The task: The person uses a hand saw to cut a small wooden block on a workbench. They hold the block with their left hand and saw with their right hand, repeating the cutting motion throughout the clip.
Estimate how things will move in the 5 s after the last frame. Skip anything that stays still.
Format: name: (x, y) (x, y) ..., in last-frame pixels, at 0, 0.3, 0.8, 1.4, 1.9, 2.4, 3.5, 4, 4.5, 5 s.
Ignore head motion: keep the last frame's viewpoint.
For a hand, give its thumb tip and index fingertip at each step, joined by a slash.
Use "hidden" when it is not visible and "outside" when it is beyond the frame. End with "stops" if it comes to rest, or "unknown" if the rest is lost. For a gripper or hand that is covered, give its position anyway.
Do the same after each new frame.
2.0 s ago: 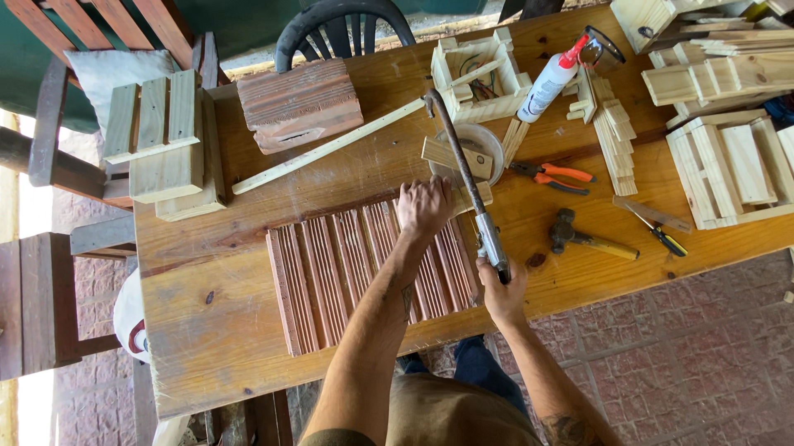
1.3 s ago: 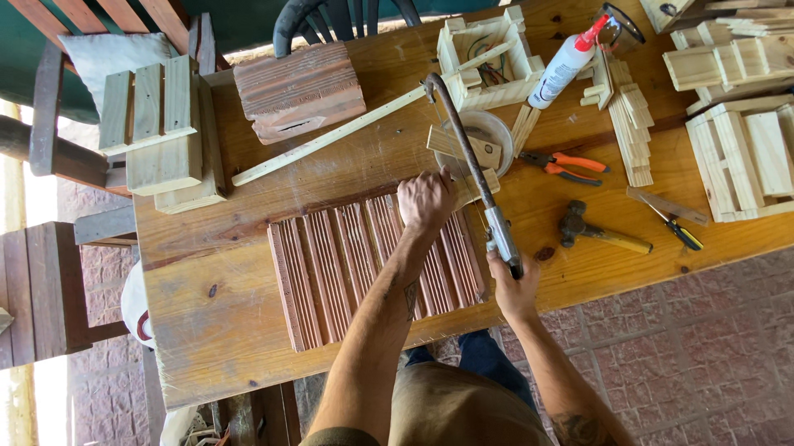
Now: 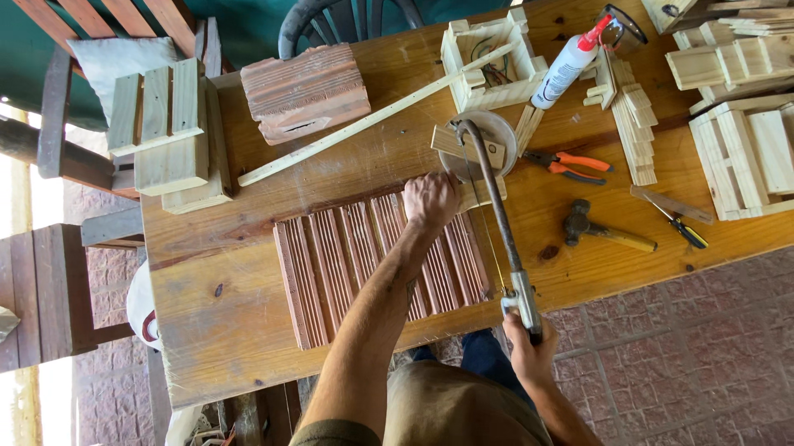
metal hacksaw: (504, 228) (497, 214) (501, 238) (499, 223) (495, 199) (493, 202) (501, 231) (488, 196) (502, 226) (500, 216)
right hand: (510, 318)/(518, 341) (501, 292)/(506, 321) (514, 319)/(517, 344) (506, 310)/(510, 327) (504, 290)/(506, 306) (494, 279)/(506, 315) (509, 319)/(519, 339) (504, 293)/(514, 311) (509, 313)/(514, 340) (505, 302)/(515, 329)

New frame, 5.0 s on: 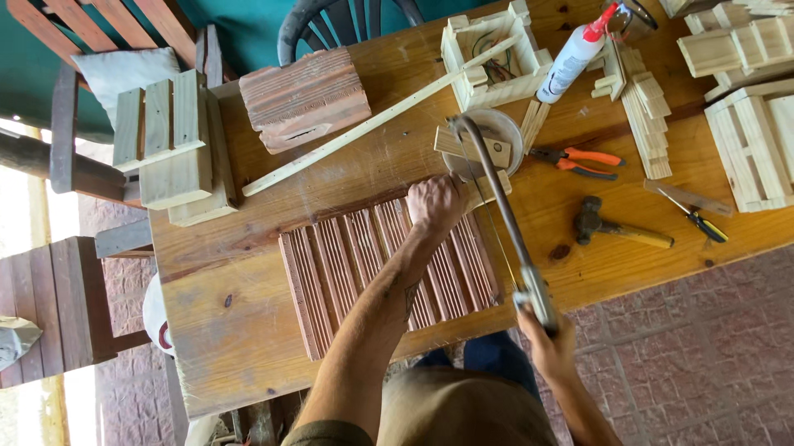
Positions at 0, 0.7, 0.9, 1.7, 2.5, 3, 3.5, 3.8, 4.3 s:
metal hacksaw: (509, 219) (514, 243) (500, 193) (506, 208) (511, 227) (514, 222) (497, 186) (505, 213) (503, 200)
left hand: (455, 180)/(453, 201) (473, 186)/(452, 203) (460, 187)/(455, 203) (453, 175)/(457, 197) stops
right hand: (516, 308)/(527, 336) (522, 331)/(523, 353) (513, 296)/(517, 312) (511, 296)/(519, 322) (516, 324)/(526, 347) (513, 325)/(510, 310) (505, 289)/(517, 309) (514, 305)/(523, 329) (506, 291)/(513, 313)

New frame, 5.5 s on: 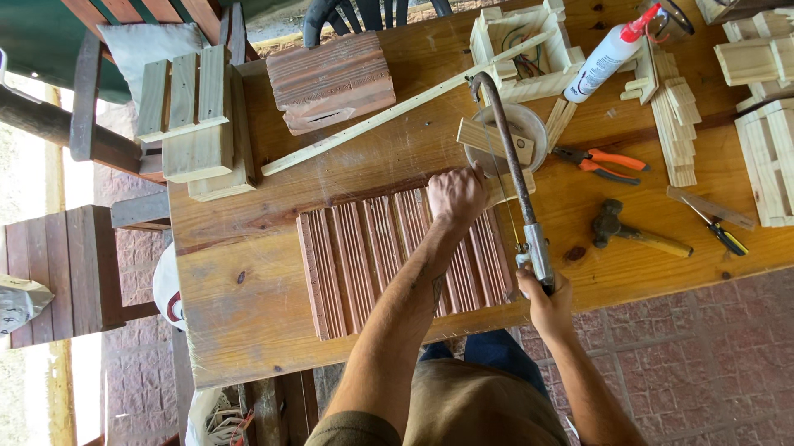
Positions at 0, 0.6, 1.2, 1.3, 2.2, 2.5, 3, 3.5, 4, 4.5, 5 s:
metal hacksaw: (517, 181) (534, 209) (533, 228) (519, 193) (525, 203) (524, 200) (527, 194) (540, 240) (525, 197) (519, 192) (537, 249)
right hand: (517, 274)/(523, 294) (539, 312)/(547, 330) (538, 318)/(544, 339) (526, 297)/(536, 315) (526, 303)/(535, 325) (529, 302)/(534, 314) (533, 300)/(532, 306) (545, 332)/(540, 332) (532, 296)/(540, 314) (524, 290)/(537, 315) (541, 338)/(548, 363)

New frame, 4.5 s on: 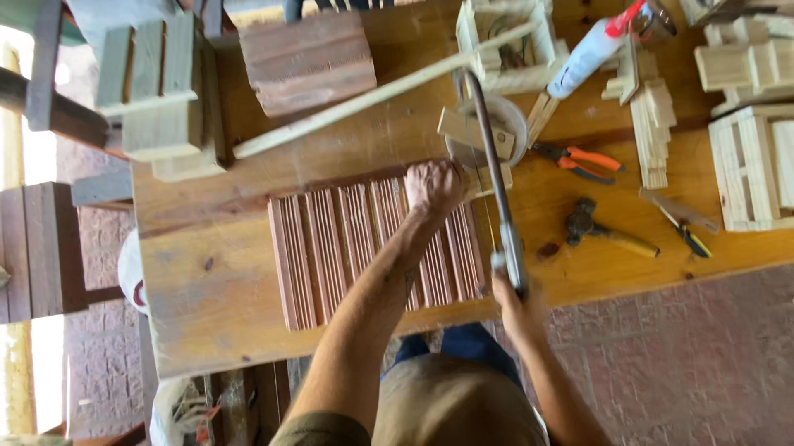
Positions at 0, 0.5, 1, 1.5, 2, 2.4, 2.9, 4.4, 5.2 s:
metal hacksaw: (498, 181) (514, 238) (497, 216) (501, 189) (511, 239) (507, 239) (497, 184) (495, 185) (501, 176)
right hand: (498, 279)/(510, 305) (513, 327)/(519, 351) (506, 310)/(505, 323) (499, 288)/(503, 312) (513, 325)/(518, 350) (512, 320)/(511, 348) (500, 284)/(507, 305) stops

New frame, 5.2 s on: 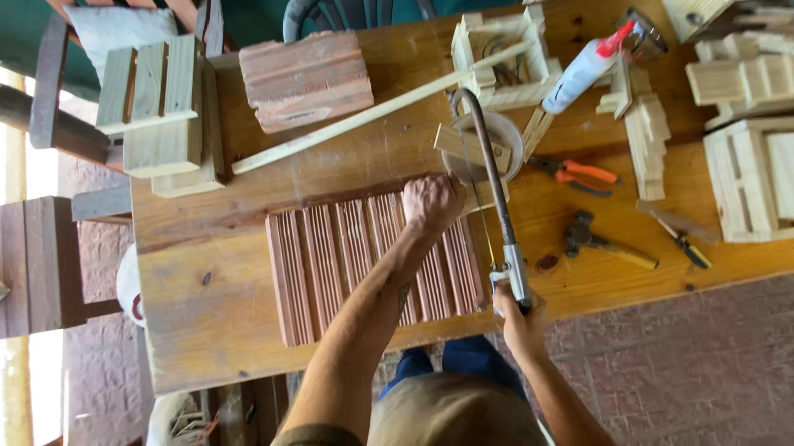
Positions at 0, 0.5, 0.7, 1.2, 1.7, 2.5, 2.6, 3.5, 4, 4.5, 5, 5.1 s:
metal hacksaw: (499, 196) (511, 226) (503, 206) (494, 197) (504, 227) (505, 243) (506, 263) (505, 212) (495, 225) (501, 220) (506, 249) (502, 224)
right hand: (503, 303)/(513, 326) (507, 325)/(520, 349) (501, 305)/(510, 326) (497, 298)/(506, 320) (506, 330)/(513, 353) (506, 336)/(515, 364) (512, 351)/(509, 352) (509, 315)/(518, 338) (524, 319)/(508, 347) (527, 309)/(517, 345) (535, 334)/(529, 371) (530, 311)/(524, 352)

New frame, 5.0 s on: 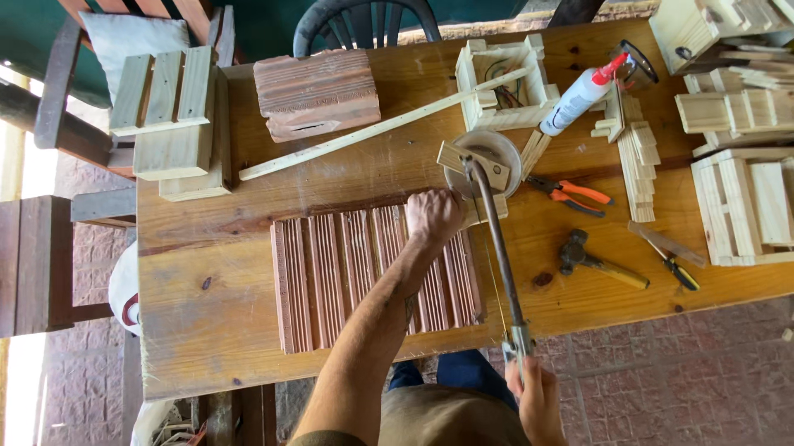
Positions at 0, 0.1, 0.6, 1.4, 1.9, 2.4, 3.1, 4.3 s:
metal hacksaw: (502, 264) (499, 240) (488, 224) (492, 219) (490, 203) (497, 230) (499, 212) (498, 269)
right hand: (528, 347)/(522, 384) (524, 325)/(517, 366) (517, 313)/(510, 349) (515, 304)/(503, 338) (511, 295)/(501, 330) (518, 316)/(499, 341) (522, 303)/(501, 322) (525, 357)/(516, 386)

